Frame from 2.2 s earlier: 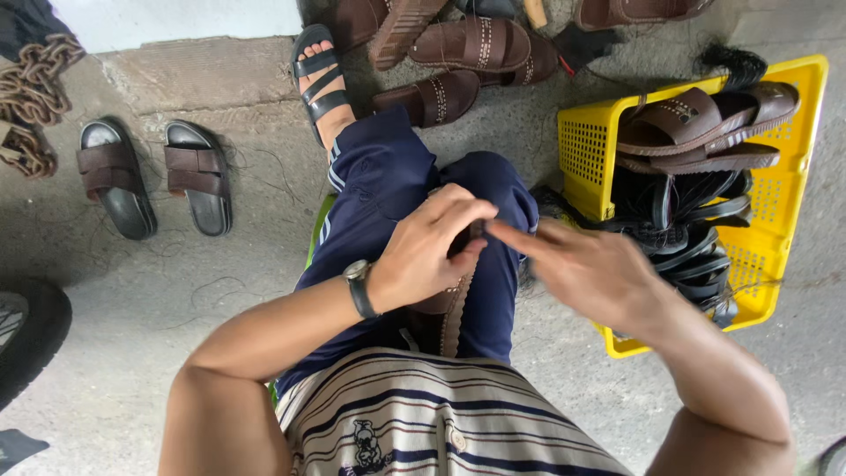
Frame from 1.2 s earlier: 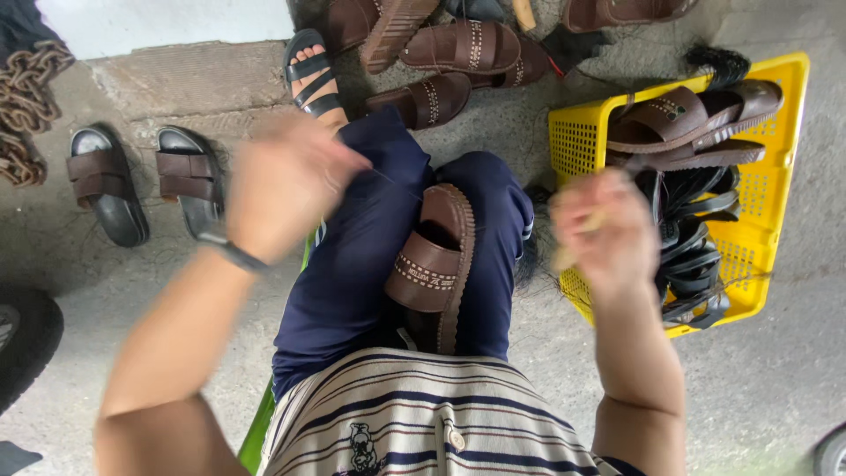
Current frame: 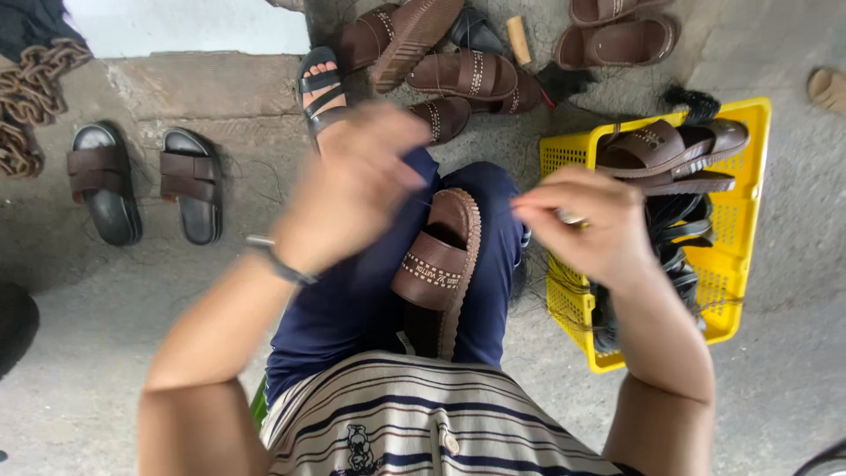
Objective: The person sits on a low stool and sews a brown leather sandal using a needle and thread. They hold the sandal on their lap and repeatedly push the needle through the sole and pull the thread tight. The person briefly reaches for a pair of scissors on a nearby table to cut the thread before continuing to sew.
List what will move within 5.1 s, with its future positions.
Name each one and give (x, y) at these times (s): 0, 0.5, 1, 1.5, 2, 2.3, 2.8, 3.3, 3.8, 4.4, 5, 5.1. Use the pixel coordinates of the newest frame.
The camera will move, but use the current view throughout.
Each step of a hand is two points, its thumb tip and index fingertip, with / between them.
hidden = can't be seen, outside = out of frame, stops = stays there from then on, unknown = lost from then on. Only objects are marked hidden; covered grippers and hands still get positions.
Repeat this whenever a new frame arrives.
wooden-handled sewing awl: (566, 217) (487, 215) (481, 215) (489, 223) (485, 225) (487, 225) (507, 240) (526, 254) (517, 231) (541, 237) (569, 250) (591, 242)
thin dark sewing thread: (428, 204) (442, 209) (455, 213) (468, 218) (465, 218) (469, 223) (459, 222) (448, 220) (483, 219) (489, 227) (488, 286) (487, 297)
left hand: (415, 167)/(423, 134) (464, 234)/(459, 196) (475, 236)/(463, 196) (463, 268)/(458, 266) (461, 219)/(469, 212) (465, 232)/(469, 226) (478, 217)/(485, 217) (432, 232)/(428, 235) (471, 233)/(479, 223) (472, 231)/(459, 208) (468, 238)/(483, 192) (472, 240)/(489, 201)
right hand: (517, 206)/(515, 209) (510, 219)/(487, 218) (501, 219)/(486, 221) (490, 232)/(481, 216) (490, 230)/(482, 220) (496, 233)/(476, 213) (571, 240)/(517, 218) (498, 270)/(504, 232) (498, 215)/(486, 219) (510, 228)/(500, 225) (580, 229)/(567, 230) (601, 223)/(590, 225)

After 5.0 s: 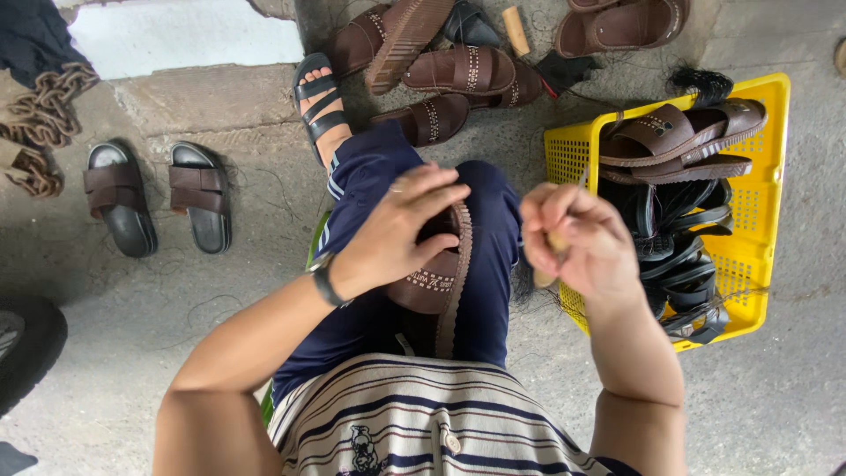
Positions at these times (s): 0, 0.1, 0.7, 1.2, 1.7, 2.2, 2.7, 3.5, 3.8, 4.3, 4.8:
brown studded leather sandal: (434, 274) (434, 274) (408, 339) (450, 300) (449, 281) (429, 293) (423, 298) (421, 289) (439, 269) (427, 278) (436, 272)
wooden-handled sewing awl: (553, 249) (572, 240) outside (614, 339) (497, 308) (542, 302) (469, 310) (472, 288) (479, 277) (464, 276) (473, 292)
thin dark sewing thread: (472, 288) (472, 300) (469, 376) (473, 331) (476, 298) (413, 273) (413, 277) (412, 285) hidden hidden hidden
left hand: (454, 239)/(466, 192) (460, 241)/(474, 201) (449, 348)/(470, 338) (480, 306)/(489, 252) (465, 283)/(456, 285) (368, 243)/(360, 198) (434, 275)/(445, 280) (402, 280)/(398, 266) (459, 282)/(459, 255) (417, 306)/(440, 306) (461, 299)/(461, 275)
right hand: (564, 227)/(549, 228) (582, 220)/(570, 223) outside (633, 311)/(636, 308) (488, 299)/(482, 297) (516, 293)/(526, 268) (471, 291)/(447, 275) (489, 295)/(462, 281) (500, 290)/(476, 273) (468, 286)/(467, 270) (504, 314)/(472, 295)

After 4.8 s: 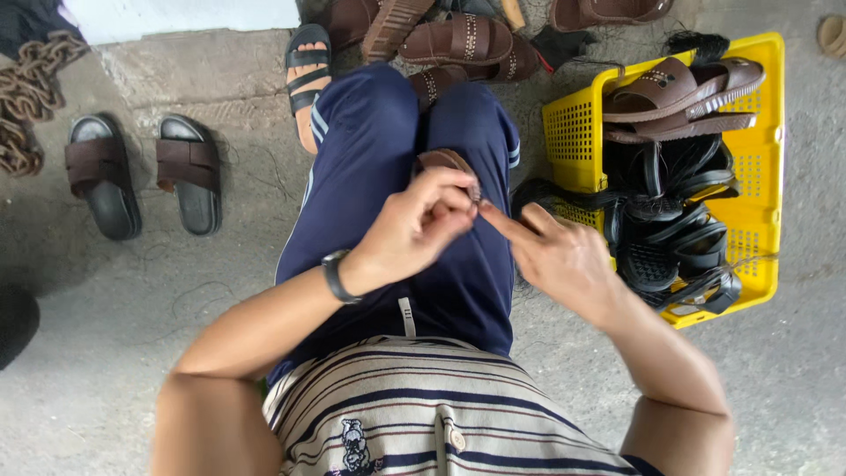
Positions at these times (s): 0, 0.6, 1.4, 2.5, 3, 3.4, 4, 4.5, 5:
brown studded leather sandal: (447, 182) (439, 188) (447, 183) (449, 186) (432, 194) (449, 185) (444, 189) (449, 186) (433, 192)
wooden-handled sewing awl: (486, 208) (661, 348) (474, 188) hidden (484, 188) (484, 189) (477, 195) (499, 199) (493, 182)
thin dark sewing thread: hidden hidden (369, 165) hidden (417, 189) (436, 192) (460, 195) (481, 204) (398, 184)
left hand: (474, 214)/(474, 184) (456, 202)/(459, 206) (475, 203)/(467, 172) (487, 206)/(491, 186) (350, 167)/(380, 126) (479, 204)/(468, 168) (463, 215)/(451, 186) (489, 211)/(486, 187) (291, 146)/(301, 148)
right hand: (521, 231)/(486, 211) (717, 362)/(680, 347) (489, 195)/(484, 193) (509, 235)/(484, 219) (511, 193)/(486, 188) (511, 188)/(495, 190) (488, 204)/(480, 190) (500, 213)/(478, 181) (511, 188)/(492, 178)

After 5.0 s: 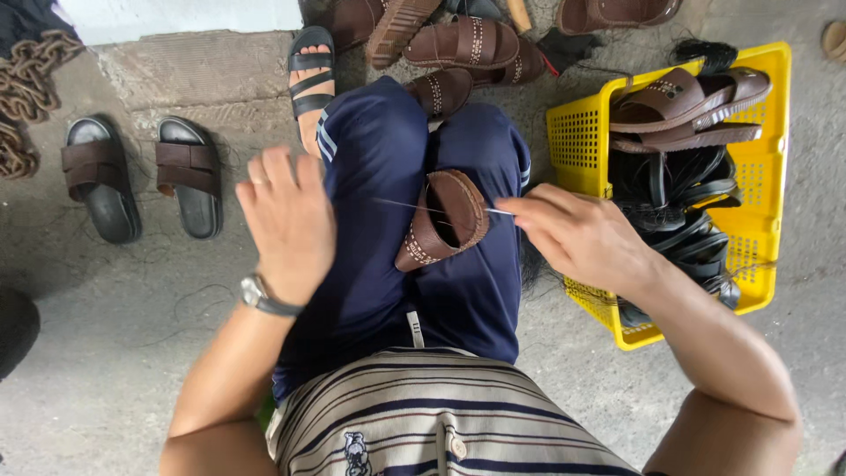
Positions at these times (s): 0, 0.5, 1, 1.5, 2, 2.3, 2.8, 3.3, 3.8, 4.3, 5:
brown studded leather sandal: (444, 219) (454, 210) (454, 211) (438, 229) (435, 238) (447, 249) (455, 253) (453, 259) (452, 260) (448, 246) (443, 249)
wooden-handled sewing awl: (505, 212) (496, 213) (494, 215) (500, 255) (498, 276) (495, 285) (504, 294) (501, 292) (497, 291) (494, 281) (492, 285)
thin dark sewing thread: (407, 205) (370, 203) (370, 203) (370, 203) (438, 252) (472, 276) (433, 267) (393, 258) (352, 248) (404, 256) (466, 267)
left hand: (300, 171)/(310, 173) (484, 230)/(473, 195) (485, 236)/(474, 201) (503, 282)/(499, 241) (477, 282)/(470, 248) (462, 309)/(479, 305) (497, 313)/(492, 277) (494, 299)/(505, 283) (468, 304)/(482, 275) (483, 291)/(482, 268) (467, 277)/(469, 273)
right hand: (523, 219)/(504, 208) (536, 219)/(498, 208) (535, 220)/(503, 215) (519, 264)/(511, 241) (491, 287)/(489, 267) (490, 292)/(490, 268) (528, 315)/(500, 288) (566, 375)/(546, 356) (522, 300)/(499, 287) (499, 290)/(489, 278) (495, 301)/(489, 281)

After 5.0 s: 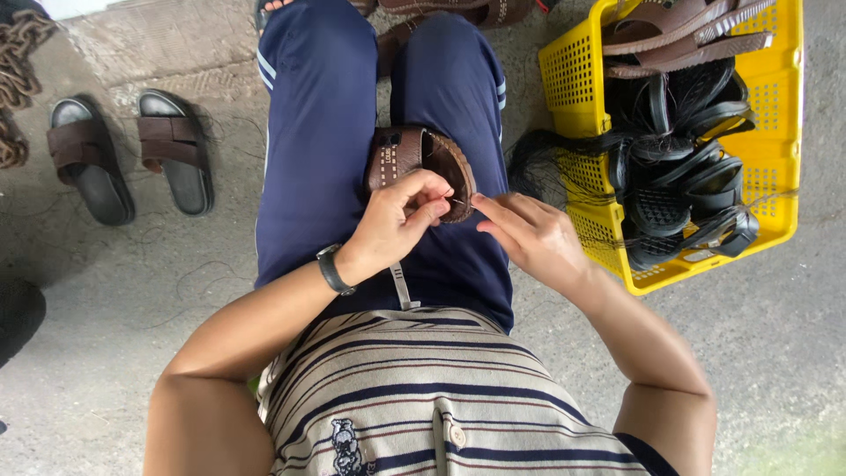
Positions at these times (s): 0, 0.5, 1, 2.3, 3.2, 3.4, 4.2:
brown studded leather sandal: (420, 172) (423, 178) (419, 171) (416, 168) (420, 170) (421, 161) (415, 140)
wooden-handled sewing awl: (476, 205) (480, 212) (476, 208) (505, 214) (480, 213) (482, 199) (477, 170)
thin dark sewing thread: (452, 200) (420, 178) (337, 180) (483, 210) hidden hidden (450, 165)
left hand: (450, 202)/(451, 197) (404, 188)/(417, 162) (463, 225)/(462, 189) (481, 226)/(481, 196) (459, 224)/(462, 190) (463, 213)/(466, 176) (445, 169)/(447, 163)
right hand: (480, 223)/(471, 200) (504, 221)/(475, 209) (498, 215)/(473, 206) (509, 226)/(493, 183) (505, 227)/(477, 213) (504, 212)/(476, 196) (481, 178)/(480, 166)

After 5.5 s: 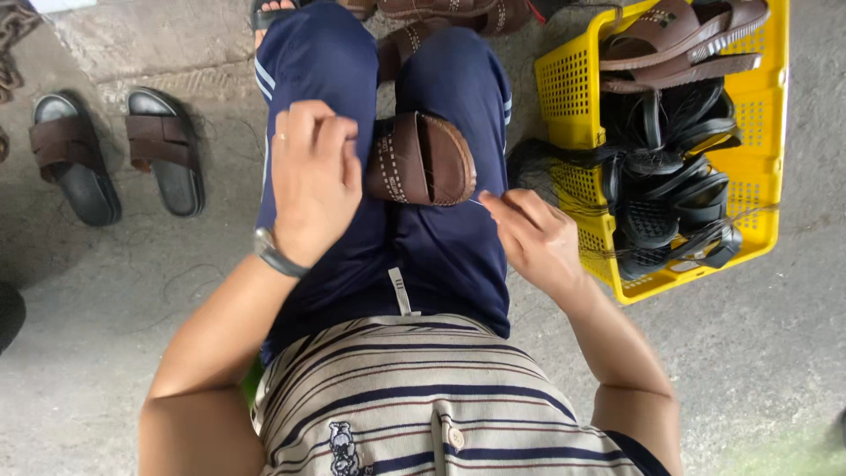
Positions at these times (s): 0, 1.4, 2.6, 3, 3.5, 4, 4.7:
brown studded leather sandal: (420, 161) (420, 161) (429, 127) stops
wooden-handled sewing awl: (484, 204) (478, 194) (475, 146) (525, 149) (487, 173) (468, 156) (451, 147)
thin dark sewing thread: hidden (445, 233) hidden hidden (437, 137) hidden hidden
left hand: (348, 141)/(350, 139) (428, 223)/(438, 230) (435, 150)/(435, 113) (461, 174)/(468, 129) (410, 120)/(412, 128) (423, 197)/(438, 103) (445, 178)/(461, 109)
right hand: (502, 213)/(483, 197) (478, 199)/(479, 190) (500, 167)/(473, 144) (524, 167)/(516, 126) (502, 181)/(484, 165) (495, 173)/(465, 149) (468, 155)/(443, 138)

